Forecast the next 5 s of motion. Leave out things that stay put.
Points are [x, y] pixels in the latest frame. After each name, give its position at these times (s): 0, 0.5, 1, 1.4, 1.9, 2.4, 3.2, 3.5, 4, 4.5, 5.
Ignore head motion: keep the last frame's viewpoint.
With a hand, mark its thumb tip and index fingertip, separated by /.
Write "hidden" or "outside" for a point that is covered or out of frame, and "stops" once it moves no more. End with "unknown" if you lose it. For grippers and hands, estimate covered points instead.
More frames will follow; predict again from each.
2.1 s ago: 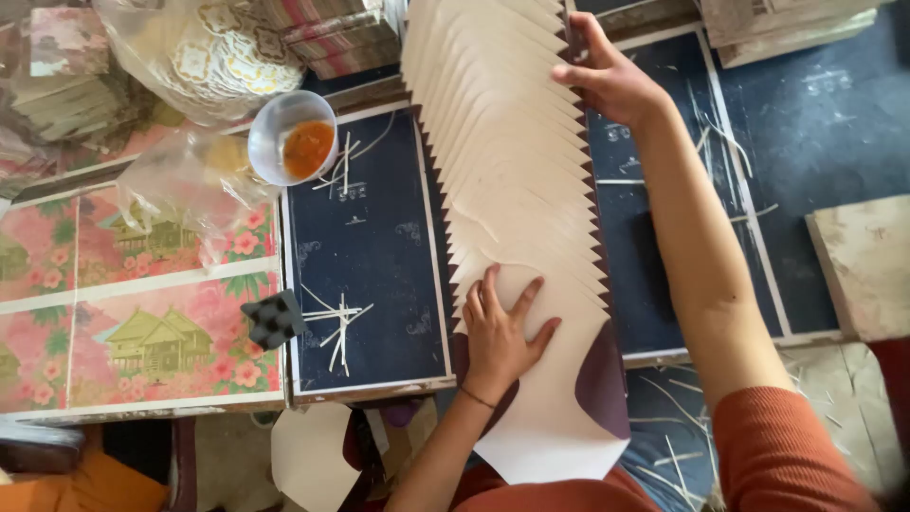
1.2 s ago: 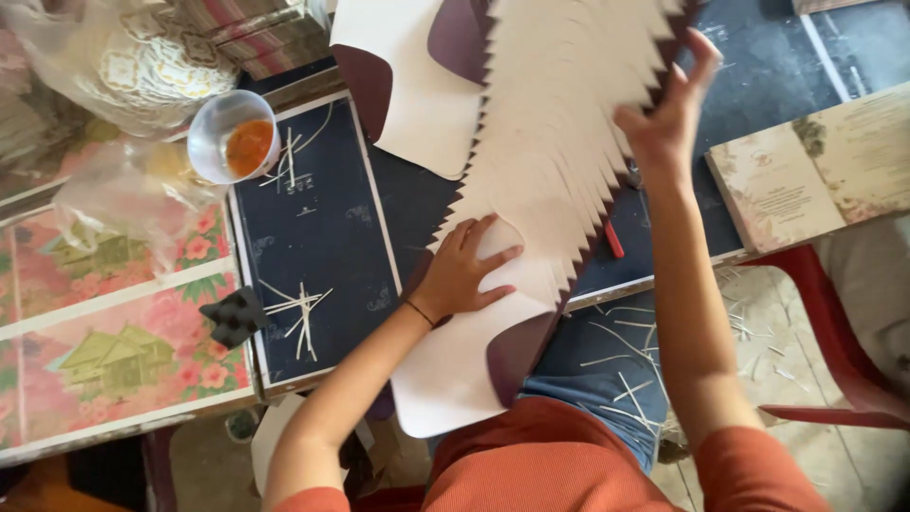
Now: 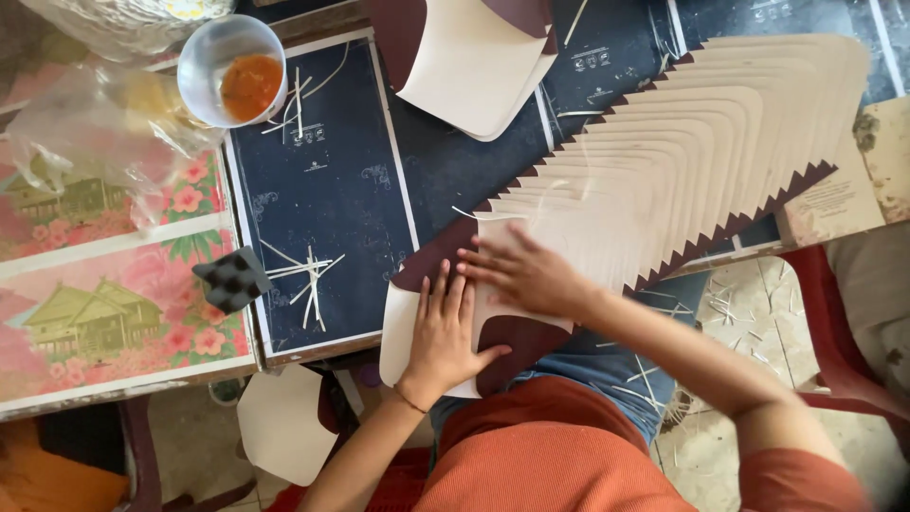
fanned stack of maroon and cream envelopes: [611, 213] [605, 217] [594, 211] [590, 213] [596, 216] [591, 219] [593, 222] [593, 220] [598, 221] stops
left hand: [513, 357]/[472, 281] [513, 355]/[472, 273] [510, 349]/[457, 267] [499, 346]/[435, 262] [502, 256]/[513, 250] [526, 294]/[514, 273] [540, 294]/[540, 274] [503, 328]/[511, 302] [548, 290]/[550, 268] [525, 327]/[526, 302] [558, 291]/[558, 261]
right hand: [481, 303]/[457, 265] [621, 123]/[622, 93] [594, 241]/[571, 239] [467, 294]/[458, 259] [516, 284]/[508, 270] [566, 248]/[552, 245] [629, 228]/[606, 210] [525, 264]/[504, 230] [645, 217]/[625, 206] [507, 277]/[499, 242] [595, 222]/[576, 202]

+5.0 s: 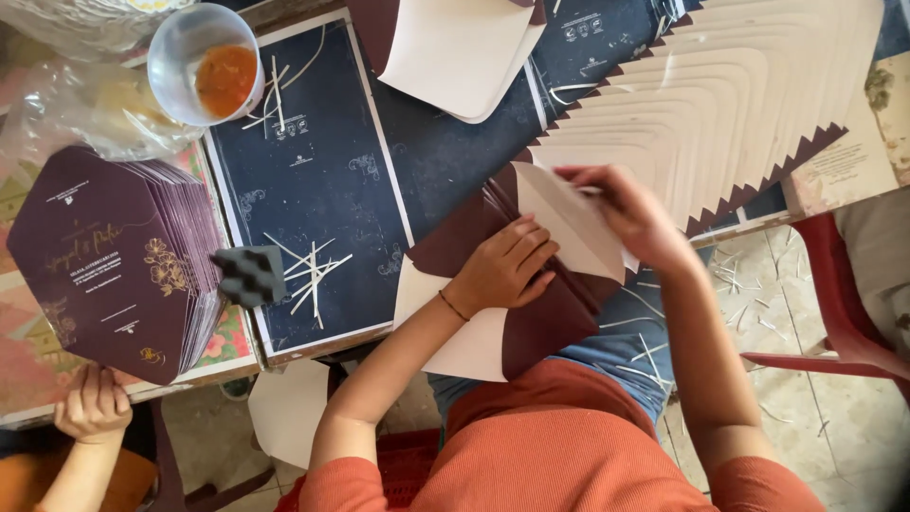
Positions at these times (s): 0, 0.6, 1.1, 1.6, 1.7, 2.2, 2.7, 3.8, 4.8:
fanned stack of maroon and cream envelopes: [600, 196] [605, 190] [613, 185] [622, 181] [623, 180] [625, 180] [628, 175] [632, 177] [633, 170]
left hand: [559, 276]/[557, 244] [571, 262]/[565, 238] [544, 304]/[542, 273] [593, 251]/[590, 221] [594, 252]/[593, 221] [586, 265]/[583, 234] [571, 284]/[565, 248] [622, 232]/[611, 212] [641, 212]/[642, 183]
right hand: [595, 201]/[574, 182] [665, 175]/[643, 158] [528, 240]/[520, 199] [678, 151]/[653, 154] [638, 162]/[626, 160] [579, 204]/[562, 181] [572, 205]/[551, 171] [655, 143]/[662, 124] [722, 103]/[702, 93]

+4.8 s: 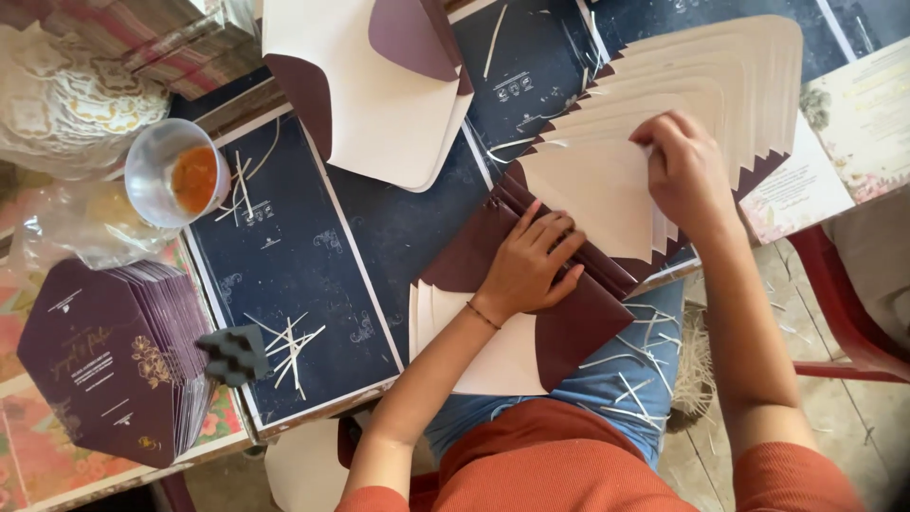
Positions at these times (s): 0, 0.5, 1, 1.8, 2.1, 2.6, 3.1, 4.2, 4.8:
fanned stack of maroon and cream envelopes: [576, 220] [573, 223] [577, 232] [578, 233] [573, 234] stops
left hand: [585, 264]/[583, 235] [590, 265]/[583, 232] [583, 261]/[576, 237] [574, 275]/[571, 252] [597, 251]/[596, 228] [602, 266]/[588, 242] [576, 296]/[571, 255] [615, 235]/[607, 217] [632, 207]/[621, 192]
right hand: [654, 145]/[632, 140] [501, 150]/[509, 143] [673, 235]/[654, 208] [564, 215]/[542, 205] [646, 156]/[624, 154] [638, 159]/[627, 145] [559, 228]/[537, 200] [604, 182]/[591, 158] [664, 138]/[647, 137]

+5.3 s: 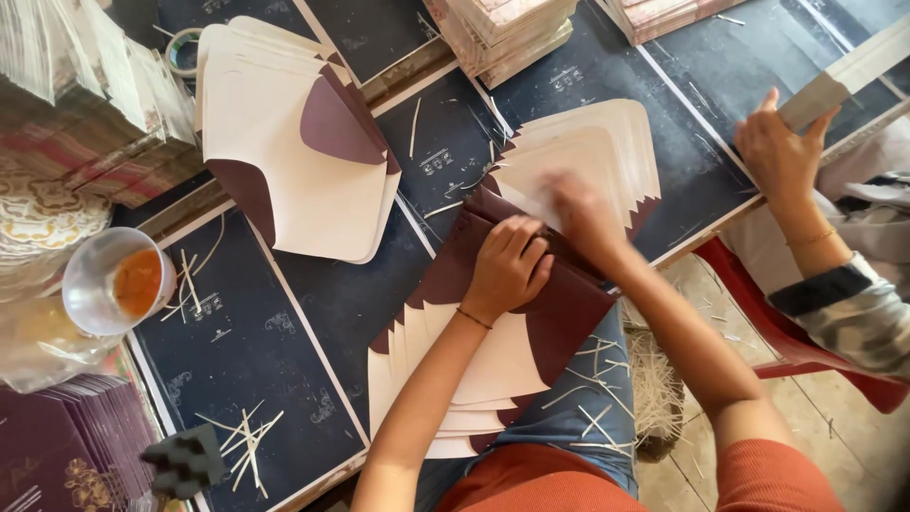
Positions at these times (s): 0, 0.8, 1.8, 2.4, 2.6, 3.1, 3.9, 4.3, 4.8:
left hand: [555, 255]/[545, 245] [565, 240]/[554, 231] [559, 230]/[562, 213] [565, 226]/[558, 223] [539, 269]/[535, 261] [577, 231]/[570, 221] [586, 223]/[582, 205] [570, 230]/[562, 224] [594, 202]/[579, 195]
right hand: [550, 196]/[544, 200] [593, 154]/[585, 137] [481, 102]/[480, 101] [577, 167]/[538, 158] [520, 229]/[497, 205] [608, 145]/[592, 143] [602, 137]/[587, 135] [537, 213]/[517, 188] [592, 128]/[577, 121]

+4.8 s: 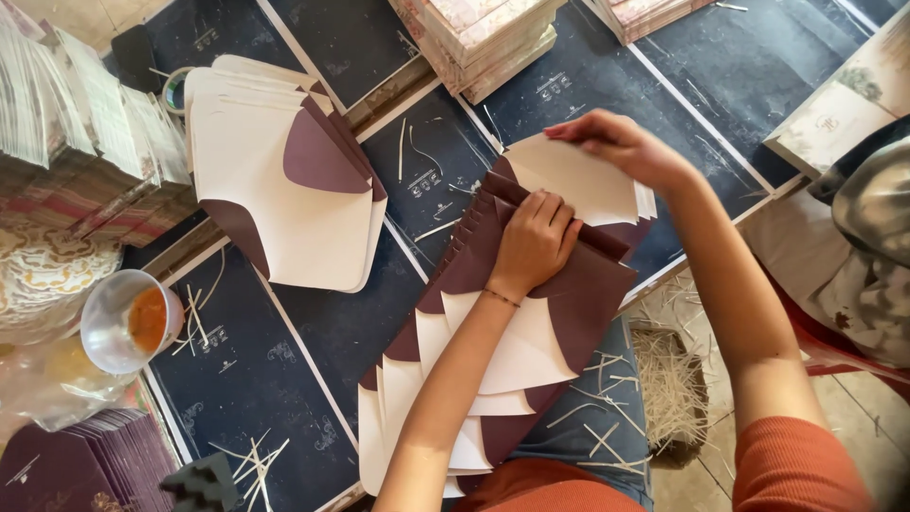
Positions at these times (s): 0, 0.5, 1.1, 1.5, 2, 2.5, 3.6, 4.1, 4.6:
fanned stack of maroon and cream envelopes: [500, 306] [500, 312] [495, 317] [494, 318] [494, 321] [489, 330] [482, 334] [477, 334] [472, 338]
left hand: [585, 222]/[571, 214] [586, 227]/[570, 224] [553, 267]/[548, 259] [582, 236]/[571, 223] [595, 229]/[584, 224] [581, 248]/[573, 240] [583, 248]/[584, 221] [573, 259]/[579, 227] [571, 262]/[576, 231]
right hand: [578, 146]/[562, 139] [608, 200]/[633, 199] [531, 257]/[510, 213] [627, 139]/[613, 151] [589, 171]/[564, 163] [591, 189]/[583, 180] [619, 194]/[629, 179] [621, 193]/[626, 184] [616, 192]/[623, 187]

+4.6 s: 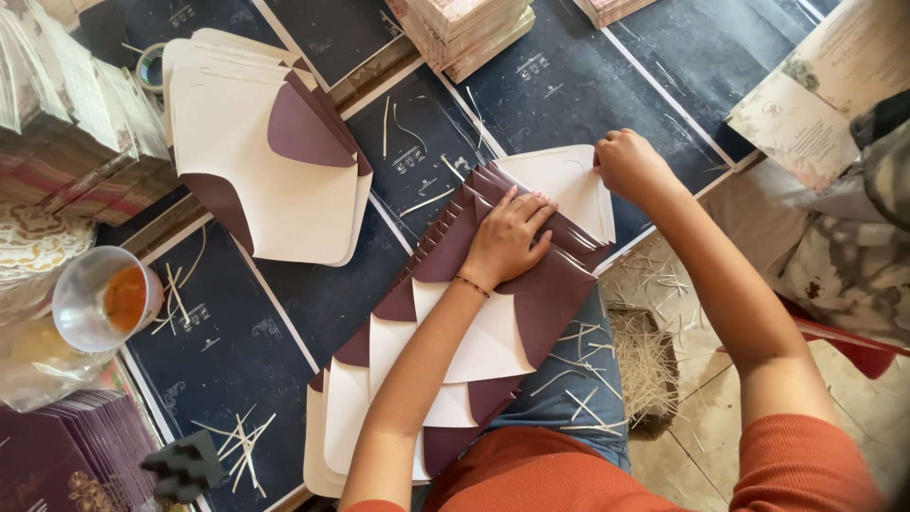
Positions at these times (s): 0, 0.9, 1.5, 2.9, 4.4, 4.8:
fanned stack of maroon and cream envelopes: [458, 313] [401, 375] [389, 381] [389, 377] [398, 375] [401, 371]
left hand: [552, 235]/[556, 205] [494, 302]/[500, 271] [485, 301]/[494, 276] [487, 305]/[490, 279] [497, 299]/[496, 274] [499, 298]/[497, 273]
right hand: [593, 172]/[599, 167] [545, 241]/[547, 225] [575, 349]/[545, 356] [662, 252]/[644, 200] [505, 223]/[505, 216] [515, 219]/[519, 215]

